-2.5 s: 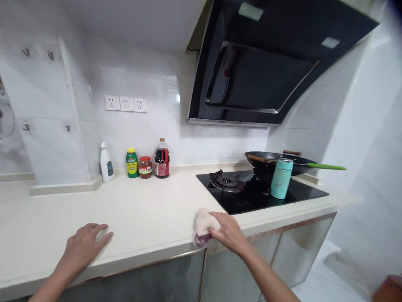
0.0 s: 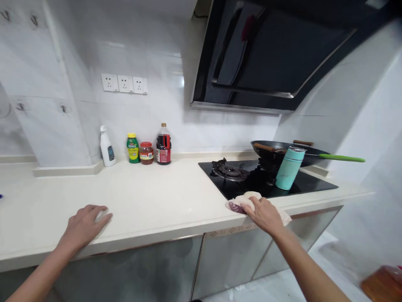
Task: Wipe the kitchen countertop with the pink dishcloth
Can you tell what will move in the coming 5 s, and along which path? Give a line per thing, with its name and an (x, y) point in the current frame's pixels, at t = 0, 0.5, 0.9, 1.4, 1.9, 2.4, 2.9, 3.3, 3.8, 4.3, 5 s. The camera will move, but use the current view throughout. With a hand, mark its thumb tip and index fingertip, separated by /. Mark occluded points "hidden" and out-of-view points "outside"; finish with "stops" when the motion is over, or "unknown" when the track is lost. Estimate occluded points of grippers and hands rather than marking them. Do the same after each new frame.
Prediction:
pink dishcloth: hidden (157, 227) (160, 229) (247, 220) (287, 212) (197, 227) (152, 235) (152, 238) (156, 240) (155, 244) (154, 257)
left hand: (108, 213)/(107, 211) (108, 215)/(106, 212) (107, 214)/(105, 211) (106, 213)/(104, 211) (107, 212)/(105, 211) (109, 215)/(107, 213) (110, 229)/(113, 228) (135, 242)/(131, 233) (140, 255)/(146, 227) (134, 255)/(146, 233) (162, 255)/(162, 230)

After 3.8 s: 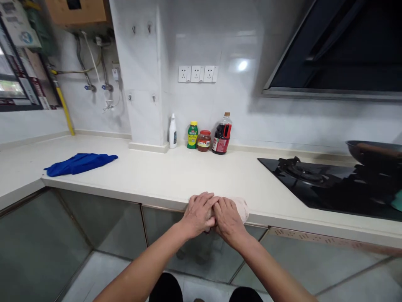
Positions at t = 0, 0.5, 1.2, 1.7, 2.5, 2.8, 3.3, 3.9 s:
pink dishcloth: (226, 211) (225, 214) (222, 224) (206, 216) (144, 206) (198, 213) (172, 210) (166, 208)
left hand: (212, 218)/(219, 198) (207, 217)/(218, 203) (227, 226)/(229, 206) (206, 221)/(213, 205) (149, 210)/(149, 194) (203, 220)/(204, 203) (171, 218)/(175, 200) (174, 215)/(172, 196)
right hand: (215, 218)/(210, 205) (239, 218)/(235, 204) (236, 216)/(236, 205) (255, 221)/(254, 205) (253, 224)/(258, 206) (253, 223)/(259, 206) (258, 226)/(256, 207) (254, 226)/(255, 206)

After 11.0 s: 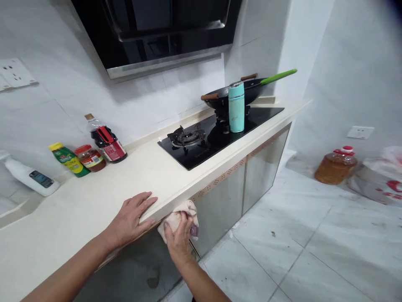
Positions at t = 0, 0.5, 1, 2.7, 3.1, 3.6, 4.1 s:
pink dishcloth: (180, 221) (241, 169) (209, 220) (169, 229) (150, 245) (189, 214) (143, 249)
right hand: (167, 226)/(180, 211) (236, 165)/(247, 160) (206, 205)/(213, 202) (150, 247)/(163, 230) (147, 259)/(131, 257) (186, 227)/(178, 217) (129, 277)/(113, 279)

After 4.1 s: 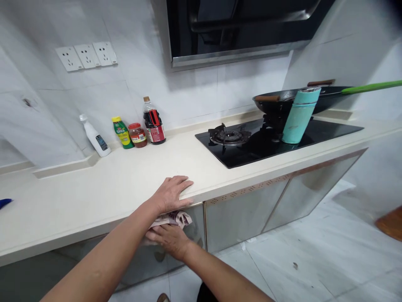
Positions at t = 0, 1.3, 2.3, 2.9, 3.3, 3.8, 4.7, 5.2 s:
pink dishcloth: (171, 221) (293, 158) (224, 180) (117, 223) (190, 202) (215, 193) (220, 182) (230, 157)
left hand: (191, 202)/(193, 184) (190, 201)/(192, 185) (123, 201)/(128, 198) (85, 206)/(90, 208) (85, 208)/(90, 210) (90, 207)/(92, 210) (86, 210)/(90, 211) (85, 210)/(90, 211)
right hand: (156, 237)/(146, 233) (285, 154)/(287, 156) (215, 177)/(217, 175) (113, 237)/(103, 220) (190, 209)/(183, 200) (210, 204)/(204, 189) (209, 180)/(218, 168) (228, 152)/(230, 144)

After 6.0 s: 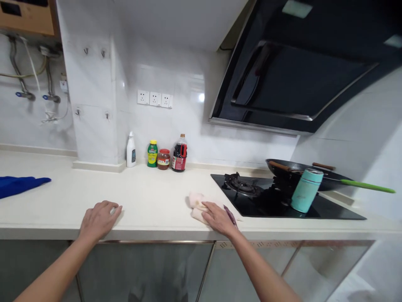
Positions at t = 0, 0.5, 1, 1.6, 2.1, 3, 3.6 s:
pink dishcloth: (207, 211) (225, 217) (195, 185) (165, 207) (206, 193) (208, 208) (216, 226)
right hand: (206, 214)/(203, 205) (219, 217)/(222, 209) (180, 182)/(187, 177) (158, 217)/(159, 206) (194, 191)/(199, 188) (201, 213)/(202, 205) (221, 243)/(217, 222)

